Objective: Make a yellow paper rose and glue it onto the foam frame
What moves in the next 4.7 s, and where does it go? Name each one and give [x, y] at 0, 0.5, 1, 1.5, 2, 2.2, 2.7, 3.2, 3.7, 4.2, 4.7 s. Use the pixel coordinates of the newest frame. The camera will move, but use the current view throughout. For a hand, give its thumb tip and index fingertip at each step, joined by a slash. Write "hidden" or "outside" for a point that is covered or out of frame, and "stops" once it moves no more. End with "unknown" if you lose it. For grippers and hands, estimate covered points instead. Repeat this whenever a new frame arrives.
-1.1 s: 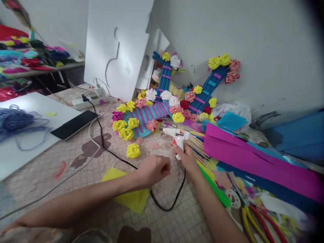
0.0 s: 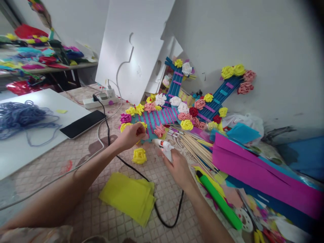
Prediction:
white hot glue gun: [165, 146] [165, 147] [167, 146] [165, 146] [168, 146] [176, 146] [182, 146] [181, 148] [183, 148] [184, 149] [186, 149]
left hand: [146, 135]/[144, 135] [145, 136]/[146, 136] [143, 136]/[147, 137] [144, 136]/[148, 138] [145, 136]/[148, 136] [145, 137]/[148, 137] [151, 139]/[155, 138] [155, 148]/[156, 145] [157, 153]/[158, 148] [153, 156]/[152, 154] [150, 159]/[151, 158]
right hand: [164, 154]/[166, 155] [165, 155]/[167, 156] [165, 155]/[166, 155] [164, 153]/[165, 153] [168, 156]/[167, 154] [173, 156]/[172, 155] [178, 156]/[177, 158] [177, 156]/[180, 150] [181, 162]/[184, 155] [180, 158]/[187, 153] [155, 159]/[157, 163]

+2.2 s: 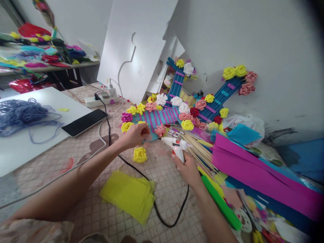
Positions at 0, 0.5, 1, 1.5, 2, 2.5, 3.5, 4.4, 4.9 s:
white hot glue gun: [176, 145] [182, 145] [181, 147] [183, 148] [184, 148] [186, 149] stops
left hand: [146, 136]/[148, 136] [151, 138]/[156, 137] [155, 147]/[157, 144] [157, 152]/[158, 147] [154, 155]/[152, 153] [150, 158]/[151, 156] [152, 153]/[153, 149] [151, 159]/[151, 159] [141, 157]/[143, 147]
right hand: [173, 155]/[172, 155] [178, 155]/[177, 157] [177, 155]/[180, 149] [181, 161]/[184, 155] [180, 157]/[187, 153] [155, 158]/[158, 162] [153, 138]/[156, 144] [156, 140]/[160, 141] [189, 153]/[191, 155]

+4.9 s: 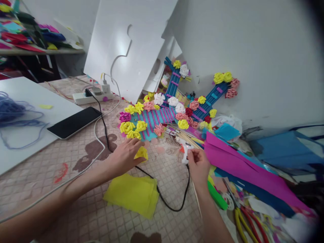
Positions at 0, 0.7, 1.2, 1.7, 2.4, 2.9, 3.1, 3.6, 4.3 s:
white hot glue gun: [185, 148] [191, 143] [188, 147] [176, 155] [175, 157] [176, 156] [178, 155] [178, 153] [188, 154]
yellow paper rose: [142, 153] [144, 141] [146, 136] [148, 138] [147, 138] [147, 138] [146, 137] [143, 131] [151, 138]
left hand: [144, 157]/[144, 147] [148, 147]/[146, 137] [142, 132]/[151, 132] [143, 134]/[151, 134] [143, 134]/[150, 133] [142, 133]/[149, 134] [142, 133]/[149, 134] [138, 128]/[146, 127] [147, 141]/[162, 135]
right hand: [188, 150]/[189, 152] [190, 151]/[191, 151] [185, 159]/[180, 163] [171, 167]/[171, 174] [170, 169]/[167, 169] [170, 168]/[169, 172] [172, 167]/[171, 172] [173, 164]/[171, 167] [185, 162]/[184, 172]

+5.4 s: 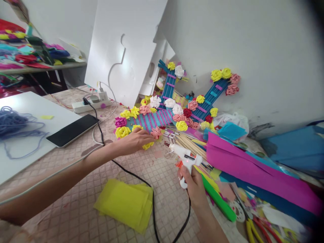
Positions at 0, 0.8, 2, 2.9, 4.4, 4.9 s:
white hot glue gun: [186, 157] [186, 157] [185, 157] [183, 158] [178, 129] [175, 129]
left hand: [146, 148]/[156, 144] [143, 143]/[153, 143] [145, 142]/[155, 145] [143, 143]/[153, 142] [142, 170]/[136, 175] [142, 170]/[136, 175]
right hand: [182, 167]/[182, 177] [182, 167]/[182, 177] [181, 167]/[182, 178] [180, 167]/[180, 176] [175, 136]/[177, 141] [172, 136]/[172, 140]

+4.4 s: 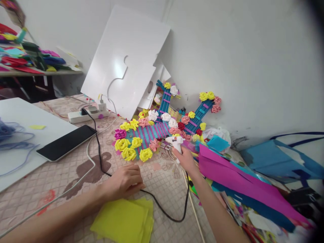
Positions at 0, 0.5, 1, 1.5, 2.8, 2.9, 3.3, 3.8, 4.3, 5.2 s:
white hot glue gun: [176, 142] [173, 142] [171, 144] [173, 144] [177, 145] [177, 144] [176, 144] [184, 156] [180, 182] [180, 182]
left hand: [145, 183]/[138, 189] [144, 183]/[137, 189] [144, 183]/[136, 188] [144, 182]/[136, 188] [143, 182]/[135, 187] [143, 182]/[135, 187] [143, 183]/[135, 187] [143, 181]/[135, 187] [141, 173]/[130, 179] unknown
right hand: [173, 148]/[174, 153] [170, 148]/[170, 152] [169, 149]/[169, 154] [170, 151]/[170, 154] [174, 151]/[176, 157] [174, 150]/[176, 156] [172, 151]/[174, 155] [181, 162]/[181, 168] [178, 195]/[176, 193] [179, 196]/[174, 190]

